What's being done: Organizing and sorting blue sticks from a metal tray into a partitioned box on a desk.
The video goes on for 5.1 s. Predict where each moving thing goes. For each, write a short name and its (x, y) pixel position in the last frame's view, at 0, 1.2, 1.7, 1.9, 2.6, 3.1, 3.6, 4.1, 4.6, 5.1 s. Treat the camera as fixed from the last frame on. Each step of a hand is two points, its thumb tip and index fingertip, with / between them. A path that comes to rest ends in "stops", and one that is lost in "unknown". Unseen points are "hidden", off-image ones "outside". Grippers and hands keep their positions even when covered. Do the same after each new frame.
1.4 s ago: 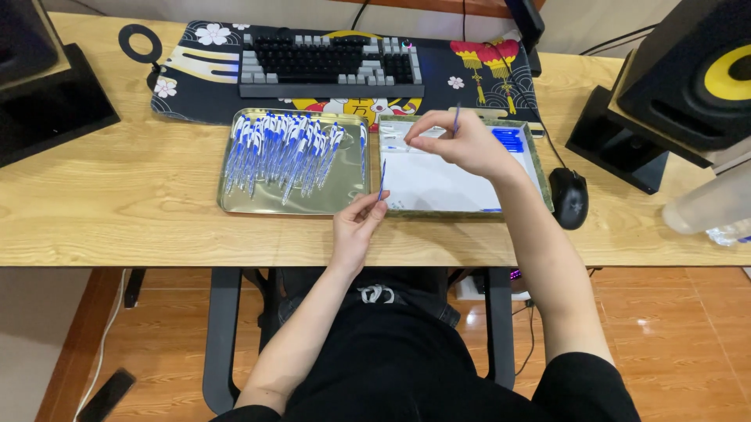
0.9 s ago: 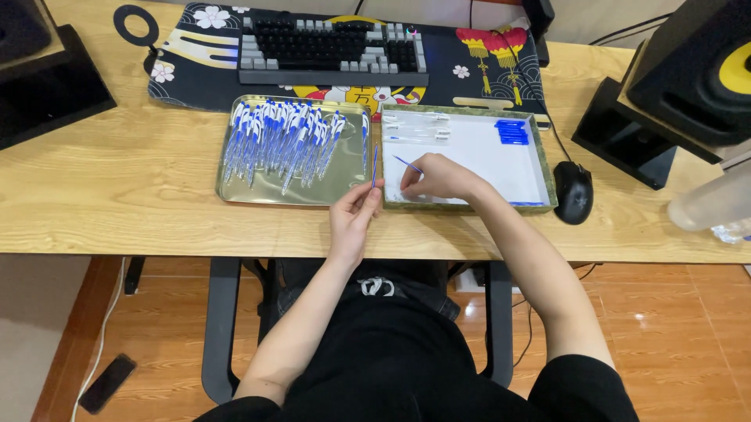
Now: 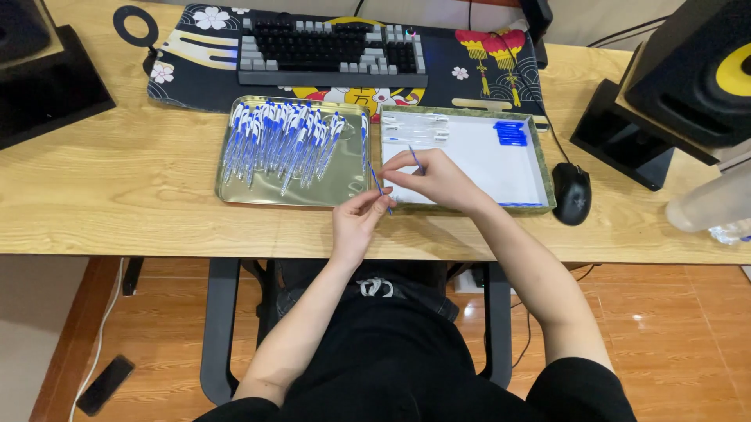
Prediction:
blue ink refill: (415, 159) (508, 180) (513, 184) (516, 176) (550, 202) (510, 209) (504, 207) (503, 207) (500, 207) (484, 203)
blue ink refill: (379, 185) (506, 197) (509, 205) (509, 204) hidden hidden hidden hidden hidden hidden
clear pen with white clip: hidden hidden hidden hidden hidden hidden (327, 145) (333, 146) (333, 148) (411, 184)
left hand: (389, 195)/(392, 186) (388, 194)/(393, 192) (391, 196)/(395, 195) (392, 197)/(395, 195) (392, 199)/(395, 197) (393, 203)/(394, 194) (320, 177)/(317, 171) (321, 178)/(311, 172) (327, 174)/(322, 181) (361, 202)/(360, 196)
right hand: (387, 176)/(378, 173) (508, 202)/(511, 200) (502, 201)/(508, 203) (502, 190)/(507, 195) (522, 194)/(500, 202) (493, 197)/(477, 196) (490, 196)/(472, 195) (490, 194)/(470, 195) (488, 196)/(468, 196) (463, 204)/(451, 180)

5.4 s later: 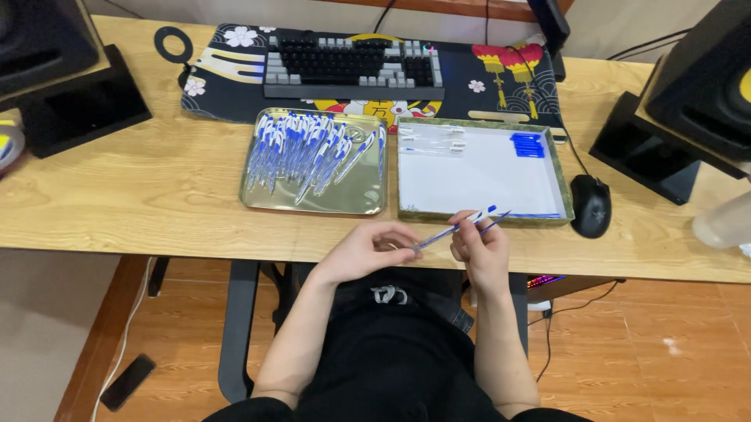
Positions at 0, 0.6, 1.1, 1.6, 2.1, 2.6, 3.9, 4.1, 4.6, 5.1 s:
blue ink refill: (493, 223) (480, 228) (460, 238) (448, 239) (433, 246) (457, 221) (464, 226) (472, 221) (492, 221) (506, 223)
clear pen with white clip: (455, 227) (422, 224) (423, 217) (403, 222) (399, 211) (414, 225) (414, 231) (414, 229) (427, 230) (411, 224)
left hand: (414, 256)/(422, 237) (413, 224)/(417, 224) (425, 233)/(420, 216) (406, 216)/(408, 200) (401, 215)/(394, 197) (421, 230)/(414, 211) (424, 233)/(422, 223) (422, 232)/(420, 222) (426, 240)/(428, 223) (408, 224)/(420, 216)
right hand: (464, 220)/(450, 218) (473, 219)/(452, 195) (439, 220)/(424, 212) (425, 225)/(411, 218) (414, 230)/(406, 220) (439, 219)/(432, 218) (430, 226)/(430, 218) (432, 222)/(431, 216) (452, 215)/(450, 212) (469, 219)/(469, 210)

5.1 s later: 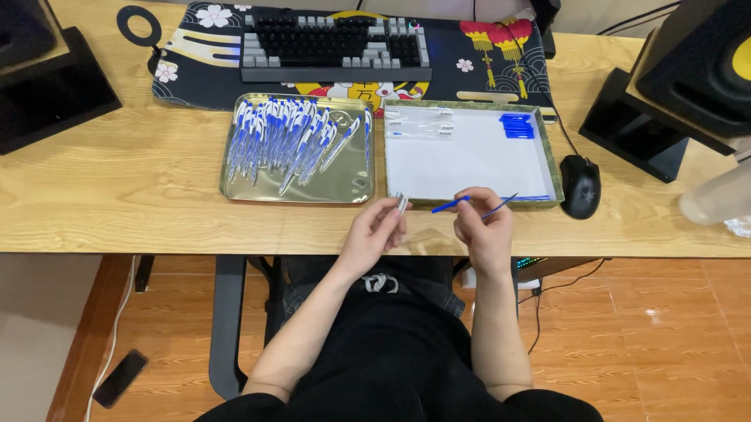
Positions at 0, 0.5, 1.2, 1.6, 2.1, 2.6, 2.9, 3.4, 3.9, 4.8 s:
blue ink refill: (496, 207) (454, 217) (451, 204) (508, 128) (508, 121) (509, 123) (532, 107) (503, 170) (457, 232) (451, 182)
clear pen with white clip: (399, 211) (384, 209) (372, 202) (371, 206) (371, 206) (371, 206) (371, 215) (393, 230) (411, 222) (415, 178)
blue pen plunger: (449, 204) (417, 212) (434, 191) (515, 123) (515, 117) (515, 118) (517, 117) hidden hidden hidden
left hand: (396, 212)/(408, 203) (399, 209)/(401, 210) (368, 194)/(387, 197) (367, 188)/(386, 192) (368, 187)/(387, 192) (368, 188)/(387, 194) (371, 192)/(389, 198) (389, 212)/(395, 204) (404, 224)/(400, 197) (406, 218)/(410, 201)
right hand: (459, 204)/(458, 195) (420, 218)/(419, 209) (446, 195)/(434, 188) (516, 131)/(514, 124) (524, 122)/(522, 118) (524, 122)/(522, 119) (531, 109)/(526, 102) (473, 160)/(462, 155) (433, 237)/(420, 214) (411, 184)/(411, 174)

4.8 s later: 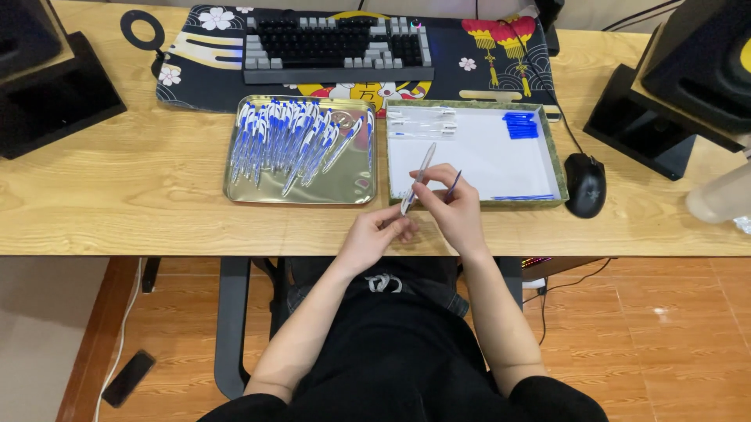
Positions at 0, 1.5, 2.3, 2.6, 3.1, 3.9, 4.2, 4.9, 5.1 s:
blue ink refill: (454, 183) (415, 115) (436, 107) (437, 141) (460, 125) (415, 165) (415, 170) (430, 186) (456, 161)
clear pen with white clip: (418, 178) (425, 122) hidden hidden hidden hidden hidden hidden hidden
blue ink refill: hidden (416, 204) (411, 197) (404, 192) (408, 194) (413, 197) (413, 196) (403, 195) (447, 164)
left hand: (409, 219)/(413, 201) (413, 225)/(424, 213) (409, 221)/(419, 209) (406, 214)/(415, 201) (409, 218)/(419, 203) (410, 220)/(422, 208) (409, 220)/(421, 208) (407, 214)/(416, 200) (406, 214)/(418, 199)
right hand: (414, 185)/(413, 174) (425, 126)/(424, 118) (418, 123)/(401, 120) (411, 167)/(399, 161) (430, 149)/(420, 145) (415, 190)/(411, 188) (407, 187)/(404, 191) (406, 201)/(396, 197) (448, 171)/(439, 166)

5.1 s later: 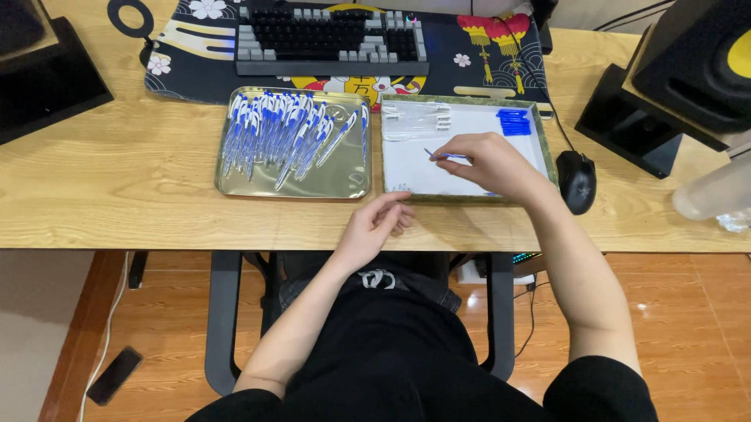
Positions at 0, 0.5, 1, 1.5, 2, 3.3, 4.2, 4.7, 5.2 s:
blue ink refill: (448, 156) (503, 168) (505, 172) (486, 166) (453, 184) (452, 223) (431, 226) (423, 229) (420, 227)
blue ink refill: (439, 158) (507, 181) (509, 193) hidden hidden hidden hidden hidden hidden
clear pen with white clip: (337, 138) (337, 138) (337, 138) (337, 138) (336, 134) (414, 216) (381, 196) stops
left hand: (398, 208)/(410, 193) (398, 212)/(413, 199) (400, 213)/(414, 205) (353, 171)/(357, 167) (338, 175)/(331, 162) (404, 225)/(418, 218) (381, 199)/(380, 187) stops
right hand: (440, 165)/(432, 160) (515, 186)/(512, 184) (512, 183)/(503, 191) (486, 174)/(471, 171) (456, 193)/(434, 187) (407, 212)/(401, 205) (406, 211)/(391, 206) (399, 211)/(386, 203) (398, 210)/(388, 201)

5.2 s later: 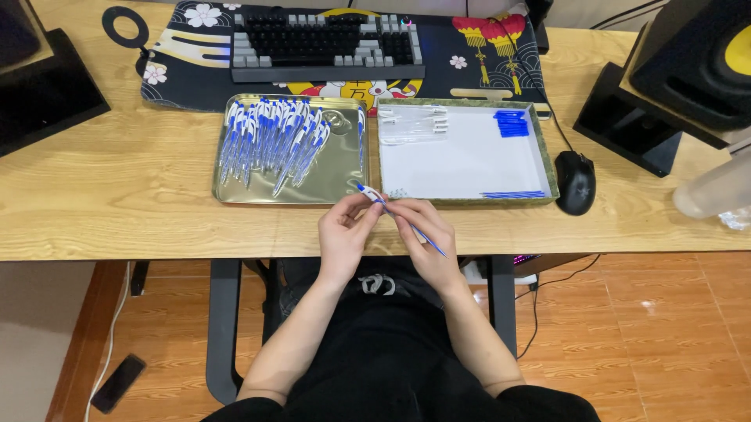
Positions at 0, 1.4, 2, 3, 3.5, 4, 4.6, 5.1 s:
blue ink refill: (420, 233) (432, 222) (441, 210) (448, 216) (458, 214) (463, 216) (505, 134) (487, 125)
clear pen with white clip: (378, 200) (388, 211) (388, 209) (393, 219) (402, 219) (406, 220) (396, 224) (393, 225)
blue pen plunger: hidden hidden hidden hidden hidden (427, 206) (494, 126) (498, 123)
left hand: (379, 205)/(377, 194) (393, 217)/(387, 200) (394, 221)/(387, 204) (400, 223)/(390, 216) (403, 233)/(398, 220) (403, 232)/(398, 220) (400, 227)/(405, 216) (396, 220)/(403, 217)
right hand: (397, 216)/(387, 207) (405, 212)/(400, 211) (422, 206)/(412, 210) (410, 210)/(408, 202) (419, 205)/(416, 199) (424, 206)/(422, 201) (485, 132)/(487, 126) (509, 123)/(503, 118)

